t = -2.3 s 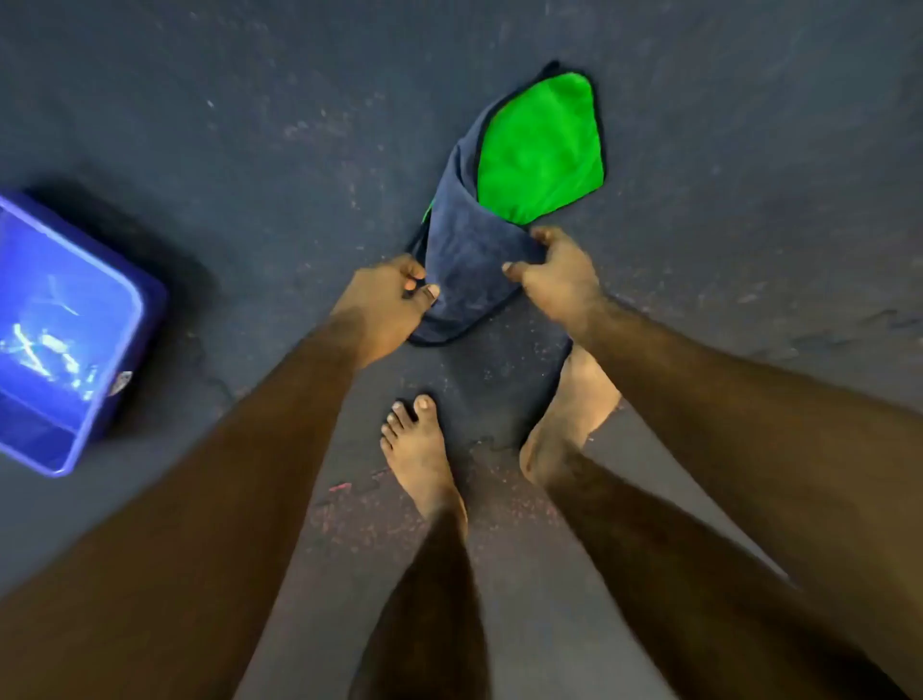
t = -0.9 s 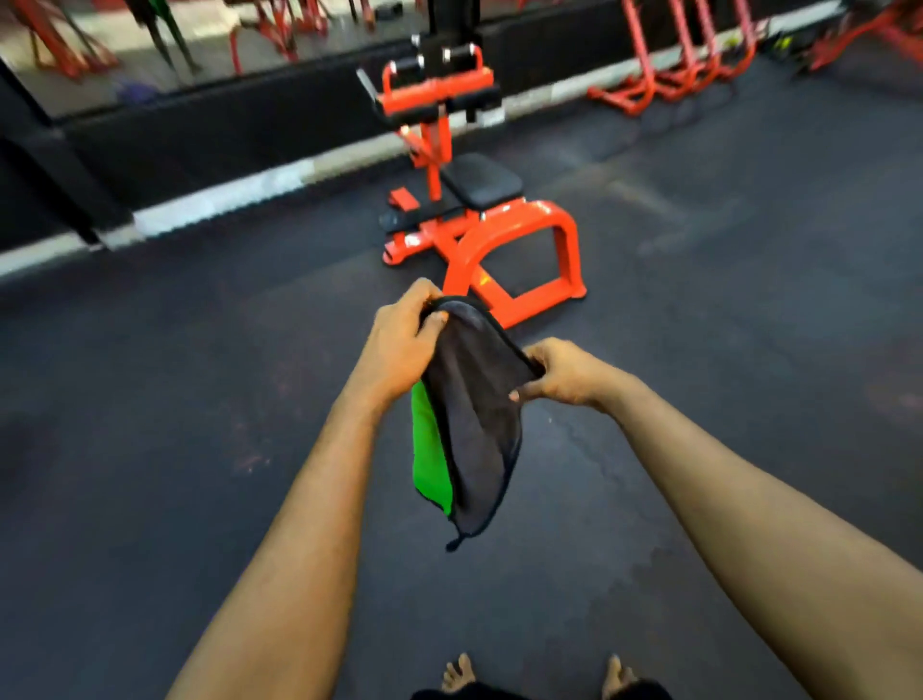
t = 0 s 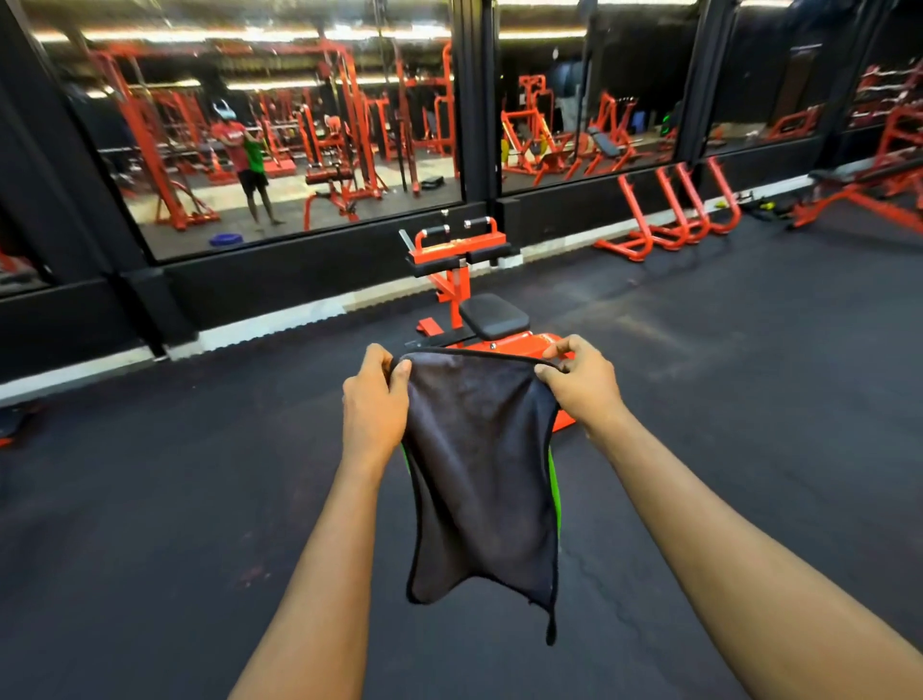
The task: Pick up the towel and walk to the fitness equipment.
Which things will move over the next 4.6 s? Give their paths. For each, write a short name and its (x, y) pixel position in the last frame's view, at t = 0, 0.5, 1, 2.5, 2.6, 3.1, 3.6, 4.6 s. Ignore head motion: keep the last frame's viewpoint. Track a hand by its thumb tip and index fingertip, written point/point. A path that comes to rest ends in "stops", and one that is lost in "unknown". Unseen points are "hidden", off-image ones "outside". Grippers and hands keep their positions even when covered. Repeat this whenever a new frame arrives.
green and gray towel: (482, 469) (444, 492) (511, 450) (483, 500) (483, 503) (495, 489) (490, 493) (486, 459)
left hand: (396, 362)/(386, 377) (450, 388)/(444, 375) (372, 454)/(383, 453) (466, 432)/(478, 417) (467, 424)/(479, 408) (470, 414)/(490, 399) (472, 431)/(490, 403) (407, 436)/(429, 423)
right hand: (543, 370)/(549, 361) (463, 379)/(460, 370) (607, 353)/(604, 350) (510, 440)/(487, 436) (505, 442)/(483, 433) (492, 421)/(500, 422) (489, 428)/(499, 428) (517, 403)/(531, 385)

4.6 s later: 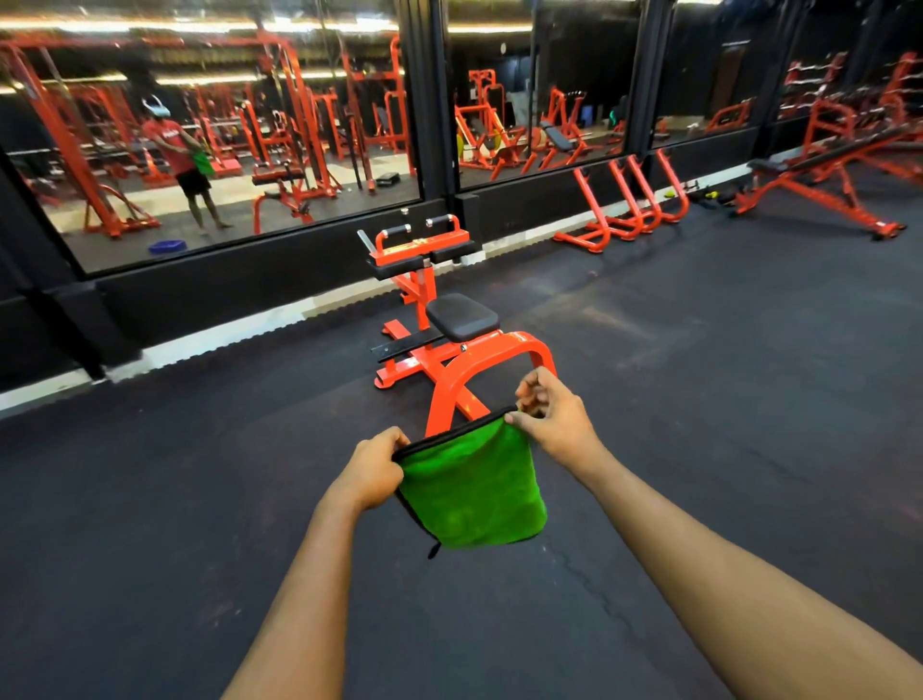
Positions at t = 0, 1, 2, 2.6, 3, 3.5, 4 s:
green and gray towel: (476, 483) (469, 445) (472, 466) (452, 456) (433, 463) (397, 450) (471, 391)
left hand: (386, 464)/(410, 448) (372, 386)/(369, 395) (458, 390)/(454, 405) (420, 419)/(435, 388) (409, 406)/(395, 413) (403, 404)/(384, 393) (454, 415)/(455, 389)
right hand: (505, 421)/(520, 400) (545, 412)/(558, 434) (469, 429)/(472, 411) (465, 432)/(462, 412) (453, 402)/(458, 389) (439, 413)/(446, 402) (488, 365)/(491, 357)

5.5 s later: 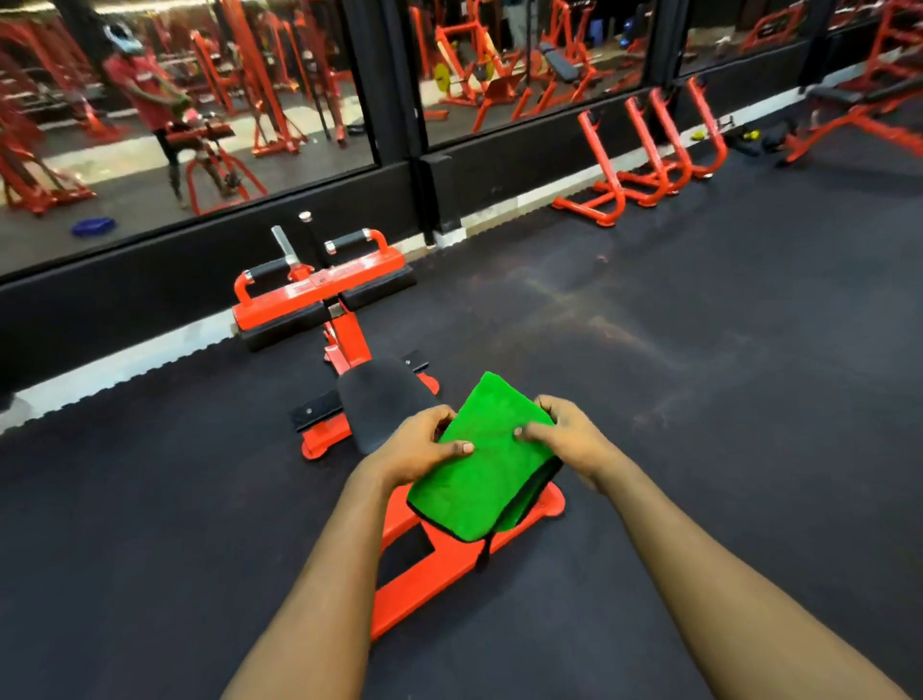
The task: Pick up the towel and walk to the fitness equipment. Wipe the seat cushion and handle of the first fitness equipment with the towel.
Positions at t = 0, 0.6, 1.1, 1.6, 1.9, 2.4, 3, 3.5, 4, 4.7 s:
green and gray towel: (486, 459) (477, 379) (450, 369) (423, 397) (424, 400) (418, 409) (397, 426) (398, 424) (400, 423) (411, 419)
left hand: (473, 446)/(458, 434) (416, 394)/(408, 396) (412, 419)/(406, 423) (426, 464)/(414, 488) (421, 469)/(405, 484) stops
right hand: (516, 438)/(523, 431) (483, 368)/(473, 349) (442, 357)/(426, 353) (442, 417)/(409, 418) (438, 425)/(408, 423) (430, 437)/(404, 446) (404, 451)/(380, 463) (408, 450)/(384, 462) (410, 448)/(389, 461) (418, 444)/(397, 458)

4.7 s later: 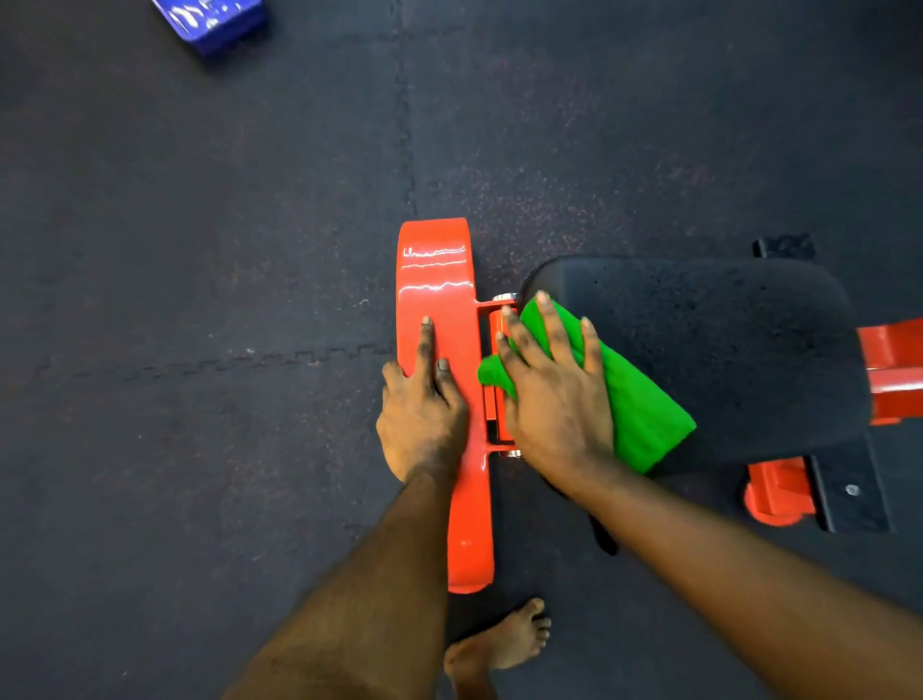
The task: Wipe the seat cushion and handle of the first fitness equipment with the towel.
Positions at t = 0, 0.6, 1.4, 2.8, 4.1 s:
green and gray towel: (587, 390) (615, 352) (614, 339) (654, 332) (684, 433)
left hand: (443, 361)/(424, 317) (444, 361)/(427, 318) (444, 363)/(428, 321) (476, 376)/(466, 331) (477, 382)/(470, 339)
right hand: (514, 378)/(507, 326) (538, 327)/(549, 265) (543, 312)/(566, 255) (588, 301)/(622, 262) (666, 373)/(716, 346)

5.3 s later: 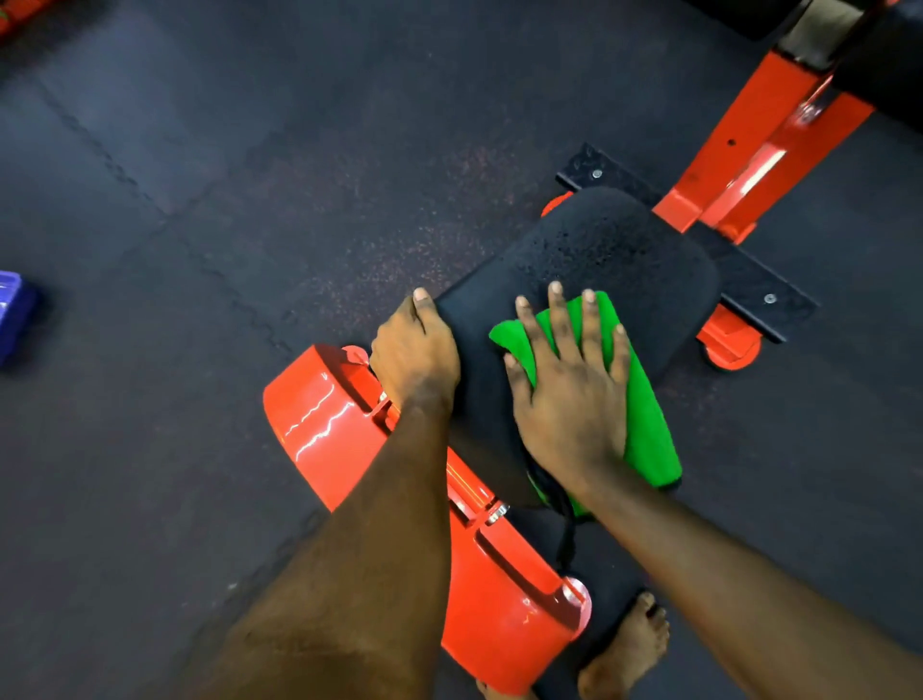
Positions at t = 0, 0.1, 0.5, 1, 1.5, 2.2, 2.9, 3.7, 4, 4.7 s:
green and gray towel: (591, 397) (578, 353) (572, 348) (570, 336) (574, 339) (591, 345) (620, 372) (658, 323) (654, 333) (634, 240)
right hand: (516, 357)/(535, 302) (499, 313)/(519, 259) (491, 310)/(499, 259) (489, 313)/(500, 260) (484, 300)/(505, 245) (513, 329)/(546, 267) (578, 344)/(599, 292) (618, 300)/(671, 262) (621, 301)/(677, 264) (565, 215)/(574, 182)

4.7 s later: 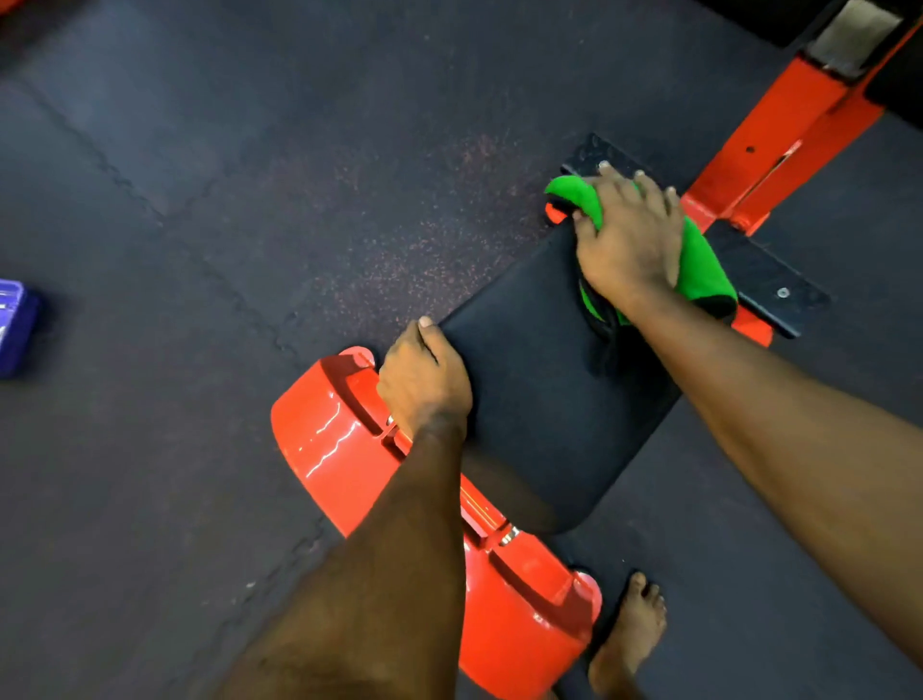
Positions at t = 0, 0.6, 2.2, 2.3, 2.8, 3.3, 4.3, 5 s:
green and gray towel: (645, 253) (661, 297) (575, 360) (575, 360) (595, 292) (555, 361) (571, 392) (553, 310)
left hand: (417, 322)/(431, 341) (412, 320)/(427, 338) (451, 324)/(435, 328) (532, 342)/(487, 326) (593, 341)/(620, 276) (582, 312)/(571, 217) (607, 356)/(609, 282) (604, 335)/(618, 270)
right hand: (572, 227)/(580, 191) (605, 268)/(618, 216) (718, 350)/(699, 342) (699, 357)/(693, 342) (681, 391)/(685, 368) (695, 413)/(658, 409) (687, 410)/(649, 414) (688, 410)/(634, 415)

